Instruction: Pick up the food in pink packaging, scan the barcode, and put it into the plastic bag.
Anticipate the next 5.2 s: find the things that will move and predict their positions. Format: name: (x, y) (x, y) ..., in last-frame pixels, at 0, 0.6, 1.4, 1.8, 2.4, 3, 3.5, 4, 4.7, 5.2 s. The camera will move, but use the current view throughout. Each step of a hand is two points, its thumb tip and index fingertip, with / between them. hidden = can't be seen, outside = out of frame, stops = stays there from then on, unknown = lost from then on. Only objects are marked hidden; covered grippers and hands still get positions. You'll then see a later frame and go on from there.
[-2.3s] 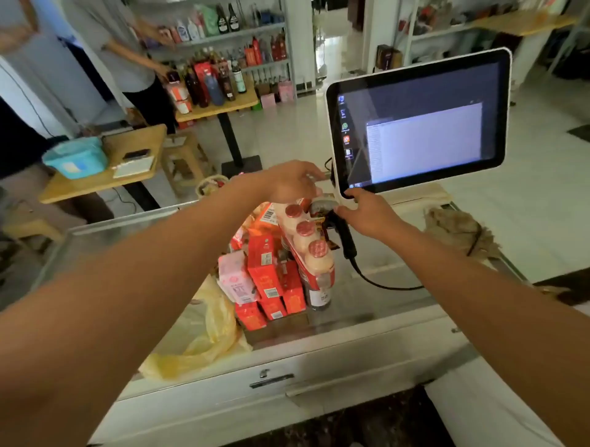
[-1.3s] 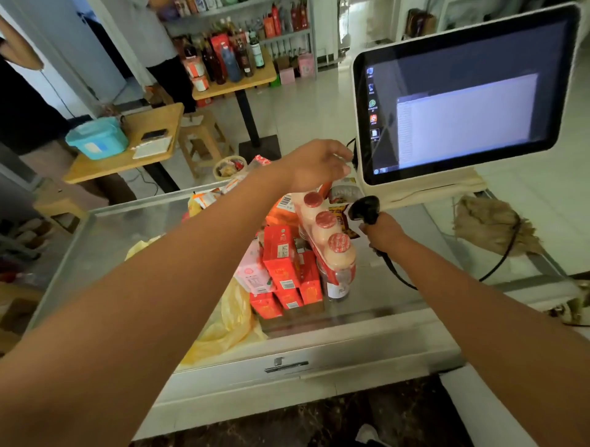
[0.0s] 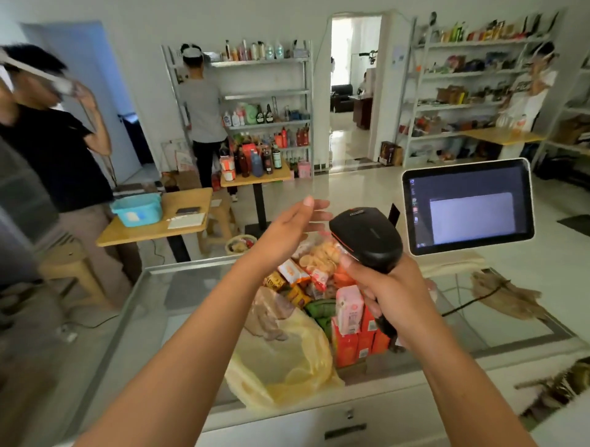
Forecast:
black barcode scanner: (369, 244) (380, 286) (384, 304) (358, 297) (351, 295) (316, 315) (293, 356) (295, 351) (298, 360) (298, 355)
pink food package: (348, 309) (348, 309) (316, 273) (302, 266) (300, 265) (279, 270) (234, 345) (237, 343) (258, 289) (231, 347)
yellow plastic bag: (279, 355) (279, 355) (279, 355) (279, 355) (279, 355) (279, 355) (264, 350) (264, 349) (271, 348) (262, 350)
left hand: (309, 197)/(329, 206) (337, 282)/(335, 266) (315, 276)/(311, 273) (298, 270)/(299, 266) (298, 269)/(297, 265) (279, 271)/(274, 267) (250, 333)/(241, 345) (253, 357)/(248, 332) (274, 296)/(268, 280) (255, 362)/(254, 348)
right hand: (341, 259)/(353, 259) (356, 298)/(365, 303) (363, 316)/(377, 330) (336, 313)/(349, 326) (331, 311)/(344, 321) (301, 336)/(308, 332) (297, 381)/(297, 370) (302, 373)/(302, 365) (300, 382)/(304, 370) (300, 370)/(302, 367)

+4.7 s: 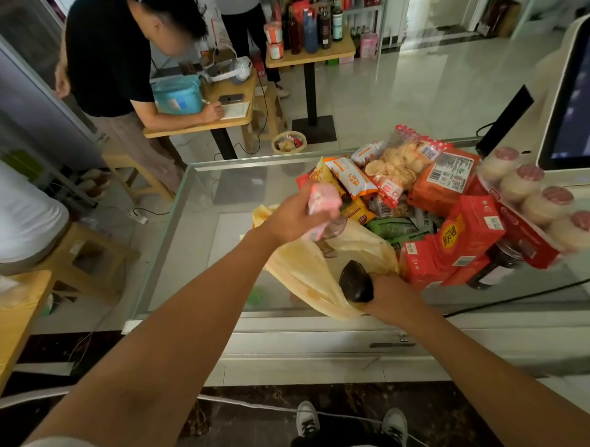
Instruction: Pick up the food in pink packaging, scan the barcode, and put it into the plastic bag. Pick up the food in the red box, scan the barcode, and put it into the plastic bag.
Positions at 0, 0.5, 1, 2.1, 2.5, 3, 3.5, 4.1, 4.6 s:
black barcode scanner: (356, 282) (355, 277) (359, 276) (458, 239) (519, 234) (440, 253) (427, 231) (409, 230) (346, 257)
pink food package: (322, 207) (285, 272) (282, 273) (284, 282) stops
red food box: (468, 229) (468, 229) (468, 229) (477, 220) (419, 203) (347, 181) (344, 175) (335, 184) (272, 254)
yellow plastic bag: (324, 265) (315, 267) (312, 269) (318, 277) stops
left hand: (336, 213)/(327, 191) (309, 281)/(306, 263) (287, 287)/(291, 260) (447, 266)/(430, 231) (463, 225)/(453, 203) (339, 187)/(332, 176) (335, 184)/(329, 173) (325, 187)/(317, 180) (294, 240)/(283, 252)
right hand: (356, 304)/(360, 292) (356, 292)/(359, 289) (364, 294)/(360, 283) (427, 258)/(448, 234) (475, 251)/(488, 232) (405, 268)/(413, 290) (390, 250)/(414, 276) (378, 250)/(389, 271) (331, 279)/(334, 259)

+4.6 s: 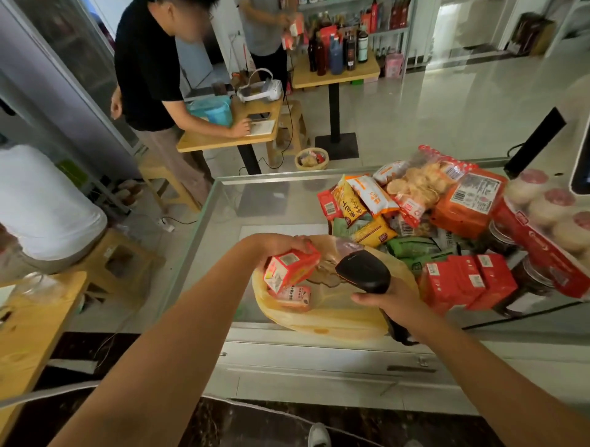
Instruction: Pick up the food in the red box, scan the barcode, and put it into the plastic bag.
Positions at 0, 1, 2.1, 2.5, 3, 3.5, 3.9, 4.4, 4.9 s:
black barcode scanner: (365, 275) (367, 279) (367, 279) (368, 280) (373, 276) (373, 276) (375, 276) (372, 274) (432, 245)
red food box: (291, 267) (291, 277) (333, 245) (302, 244) (291, 262) (324, 253) (292, 254) (288, 259) (286, 259)
red food box: (439, 286) (439, 286) (439, 286) (439, 286) (439, 286) (439, 286) (439, 286) (439, 286) (415, 257)
yellow plastic bag: (327, 295) (328, 302) (329, 271) (327, 280) (321, 287) (326, 277) (327, 279) (325, 286) (329, 284)
left hand: (314, 255)/(303, 266) (302, 272)/(282, 257) (337, 263)/(319, 229) (308, 245)/(287, 242) (273, 243)/(265, 242) (324, 249)/(313, 249) (282, 250)/(285, 245) (297, 277)/(295, 250) (411, 283)/(409, 250)
right hand: (349, 296)/(353, 276) (354, 303)/(358, 285) (358, 304)/(364, 278) (360, 303)/(365, 279) (363, 297)/(367, 274) (363, 298)/(370, 279) (366, 298)/(370, 279) (363, 297)/(367, 275) (407, 259)/(415, 257)

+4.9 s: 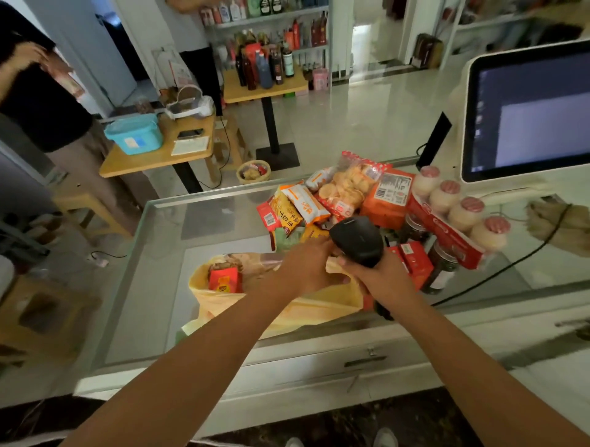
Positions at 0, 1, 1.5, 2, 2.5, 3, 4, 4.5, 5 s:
black barcode scanner: (359, 242) (367, 250) (372, 244) (348, 279) (338, 277) (344, 272) (320, 279) (320, 294) (335, 283)
red food box: (350, 256) (304, 212) (310, 228) (295, 238) (290, 241) (291, 239) (255, 274) (258, 277) (251, 283)
left hand: (349, 280)/(343, 249) (301, 222)/(296, 213) (284, 201)/(309, 209) (296, 208)/(301, 227) (294, 206)/(292, 228) (291, 204)/(293, 222) (254, 256)/(265, 253) (273, 295)/(251, 256) (266, 296)/(238, 251)
right hand: (339, 259)/(347, 256) (342, 267)/(358, 286) (345, 264)/(365, 284) (337, 309)/(347, 307) (326, 306)/(332, 295) (331, 303)/(345, 306) (306, 299)/(313, 279) (309, 316)/(314, 294) (324, 305)/(330, 279)

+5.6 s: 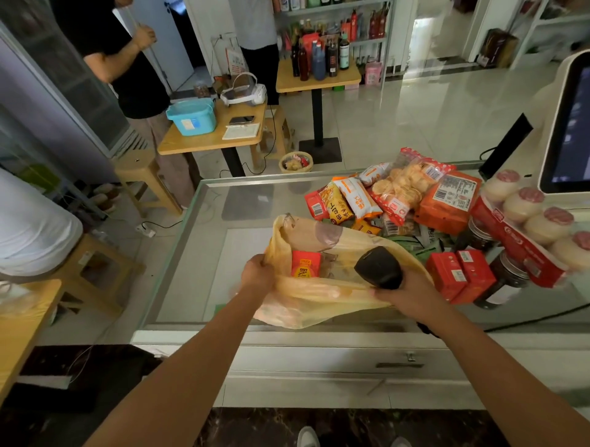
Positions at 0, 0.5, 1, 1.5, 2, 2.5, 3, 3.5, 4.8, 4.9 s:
black barcode scanner: (380, 269) (378, 273) (380, 279) (451, 261) (497, 283) (444, 258) (423, 229) (421, 234) (403, 243) (403, 243)
red food box: (446, 275) (446, 275) (446, 275) (425, 254) (402, 232) (376, 207) (351, 184) (347, 191) (325, 274) (326, 275)
left hand: (266, 267)/(270, 261) (276, 290)/(299, 260) (310, 265)/(285, 241) (399, 256)/(402, 248) (449, 276)/(448, 257) (363, 216)/(347, 199) (340, 190)/(328, 181) (331, 192)/(323, 185) (344, 257)/(317, 240) (341, 263)/(313, 246)
right hand: (368, 293)/(373, 268) (365, 295)/(368, 265) (366, 300)/(371, 270) (422, 271)/(434, 267) (468, 291)/(477, 299) (412, 277)/(425, 288) (393, 254)/(408, 271) (394, 255)/(408, 277) (392, 271)/(395, 252) (392, 270)/(396, 250)

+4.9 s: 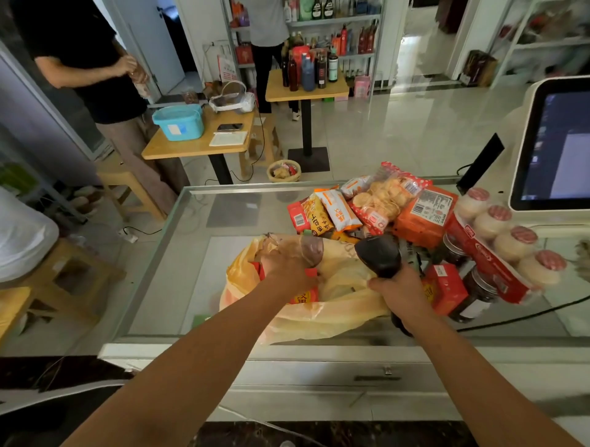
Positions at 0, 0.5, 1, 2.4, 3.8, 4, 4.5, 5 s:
black barcode scanner: (380, 256) (390, 256) (386, 265) (486, 253) (406, 239) (412, 231) (429, 233) (377, 265)
red food box: (444, 288) (444, 288) (444, 288) (409, 255) (331, 208) (344, 193) (348, 194) (312, 279)
yellow plastic bag: (309, 292) (308, 295) (307, 294) (323, 296) (323, 296) (323, 296) (323, 296) (313, 303)
left hand: (320, 275)/(293, 257) (302, 295)/(312, 272) (311, 308)/(304, 257) (407, 245)/(392, 241) (327, 222)/(315, 204) (339, 204)/(329, 186) (345, 207)/(331, 188) (311, 264)/(316, 247)
right hand: (368, 283)/(373, 264) (380, 286)/(385, 259) (376, 295)/(384, 269) (443, 262)/(458, 249) (375, 256)/(398, 280) (382, 251)/(403, 272) (395, 252)/(417, 276) (366, 294)/(373, 276)

